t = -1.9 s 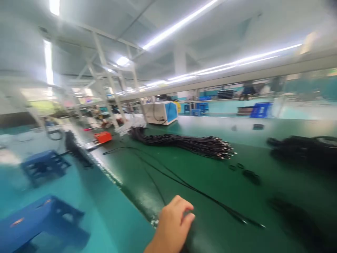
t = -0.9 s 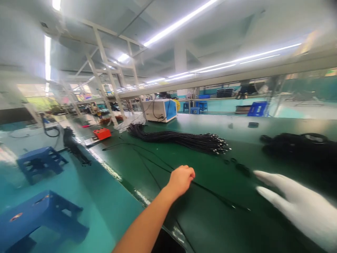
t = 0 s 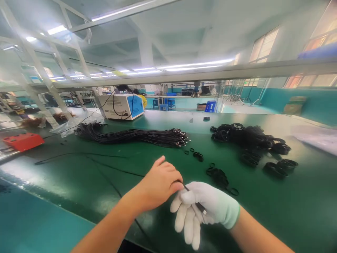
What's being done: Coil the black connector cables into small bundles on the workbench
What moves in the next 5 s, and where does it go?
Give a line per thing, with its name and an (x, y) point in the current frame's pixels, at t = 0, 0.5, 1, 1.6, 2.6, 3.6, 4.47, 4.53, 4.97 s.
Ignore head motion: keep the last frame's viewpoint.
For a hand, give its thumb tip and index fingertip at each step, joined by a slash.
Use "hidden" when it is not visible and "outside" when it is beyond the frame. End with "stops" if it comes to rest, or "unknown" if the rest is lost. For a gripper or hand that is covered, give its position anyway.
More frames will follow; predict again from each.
black connector cable: (182, 185) (210, 166) (212, 197) (222, 180) (221, 174) (208, 173) (191, 190) (194, 183) (186, 178)
left hand: (177, 180)/(181, 180) (182, 180)/(189, 181) (184, 205)/(184, 209) (178, 184)/(181, 192) (171, 185)/(175, 191) (172, 193)/(174, 198) (173, 190)/(178, 196) (171, 189)/(177, 193) (179, 201)/(181, 210)
right hand: (183, 199)/(174, 214) (208, 184)/(191, 189) (205, 162)/(195, 161) (204, 174)/(198, 176) (204, 177)/(195, 174) (197, 173)/(190, 169) (189, 186)/(179, 180) (193, 178)/(184, 172) (192, 175)/(186, 170)

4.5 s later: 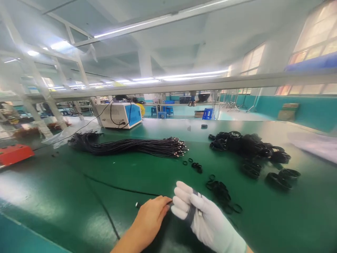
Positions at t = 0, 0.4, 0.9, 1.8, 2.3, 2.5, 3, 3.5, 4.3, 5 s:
black connector cable: (191, 212) (195, 204) (182, 235) (185, 238) (185, 237) (191, 243) (191, 243) (187, 246) (188, 222) (188, 224)
left hand: (168, 207)/(176, 211) (177, 221)/(179, 232) (179, 224)/(176, 217) (176, 214)/(180, 217) (175, 229)/(180, 227) (178, 235)/(187, 236) (181, 235)/(197, 233) (178, 226)/(193, 228) (179, 208)/(182, 203) (181, 211)/(180, 206)
right hand: (192, 195)/(182, 186) (191, 190)/(185, 183) (177, 235)/(172, 230) (183, 230)/(170, 237) outside outside unknown

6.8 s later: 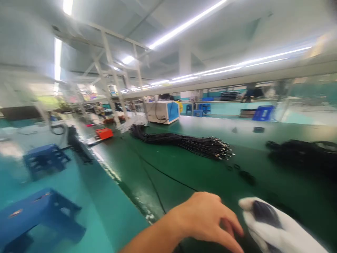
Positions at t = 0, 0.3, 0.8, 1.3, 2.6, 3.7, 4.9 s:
black connector cable: (266, 219) (246, 214) (243, 210) (264, 221) (242, 211) (231, 209) (231, 209)
small black elastic band: hidden (241, 220) (232, 211) (252, 216) hidden hidden hidden
left hand: outside/(245, 240) (242, 236)/(246, 202) (226, 204)/(236, 216) (244, 208)/(236, 199) (227, 199)/(237, 193) (218, 198)/(225, 194) (226, 207)/(233, 193)
right hand: (237, 212)/(231, 193) (236, 234)/(223, 201) (236, 218)/(233, 207) (272, 246)/(240, 206) (235, 198)/(226, 204) (231, 217)/(221, 200) (234, 208)/(225, 206)

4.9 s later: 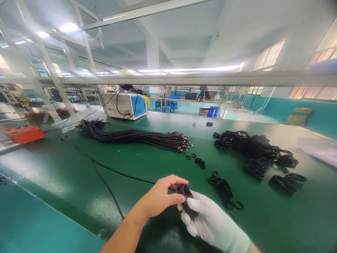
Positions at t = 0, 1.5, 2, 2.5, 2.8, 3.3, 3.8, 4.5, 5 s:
black connector cable: (187, 200) (256, 163) (258, 160) hidden hidden hidden hidden (258, 165) (258, 165)
black connector cable: (111, 193) (111, 193) (111, 193) (111, 193) (91, 239) (120, 234) (143, 235) (192, 187) (207, 236)
right hand: (190, 199)/(182, 199) (249, 165)/(253, 158) (261, 152)/(264, 150) (220, 166)/(220, 157) (182, 198)/(180, 186) (179, 199)/(173, 193) (171, 233)/(166, 235) (210, 193)/(194, 199) (199, 178)/(189, 180)

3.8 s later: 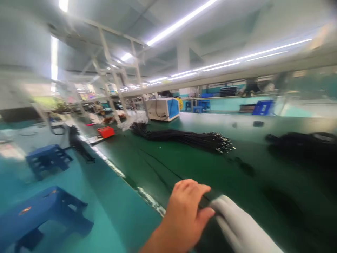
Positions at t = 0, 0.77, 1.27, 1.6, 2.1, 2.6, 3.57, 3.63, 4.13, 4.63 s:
black connector cable: (206, 199) (231, 179) (251, 221) (252, 208) (251, 201) (251, 209) (254, 201) (244, 200) (232, 220) (231, 211)
left hand: (206, 206)/(209, 200) (213, 185)/(216, 190) unknown
right hand: (218, 219)/(213, 219) (266, 192)/(245, 195) (249, 177)/(235, 177) (244, 209)/(219, 205) (241, 188)/(225, 185) (255, 204)/(240, 200) (242, 192)/(233, 188) (244, 186)/(230, 178) (225, 219)/(212, 219) (230, 195)/(216, 186)

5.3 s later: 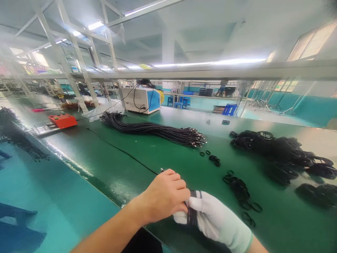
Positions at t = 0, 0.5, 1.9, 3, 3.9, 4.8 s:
black connector cable: (193, 209) (196, 216) (206, 221) (200, 205) (197, 211) (206, 213)
left hand: (192, 208)/(182, 202) (188, 196)/(184, 201) (198, 208)/(214, 210) (190, 199)/(203, 188) (189, 198)/(192, 194) (194, 199)/(200, 201)
right hand: (188, 199)/(179, 201) (193, 209)/(179, 213) (205, 222)/(193, 214) (194, 222)/(182, 204) (189, 213)/(183, 212) (201, 222)/(196, 222)

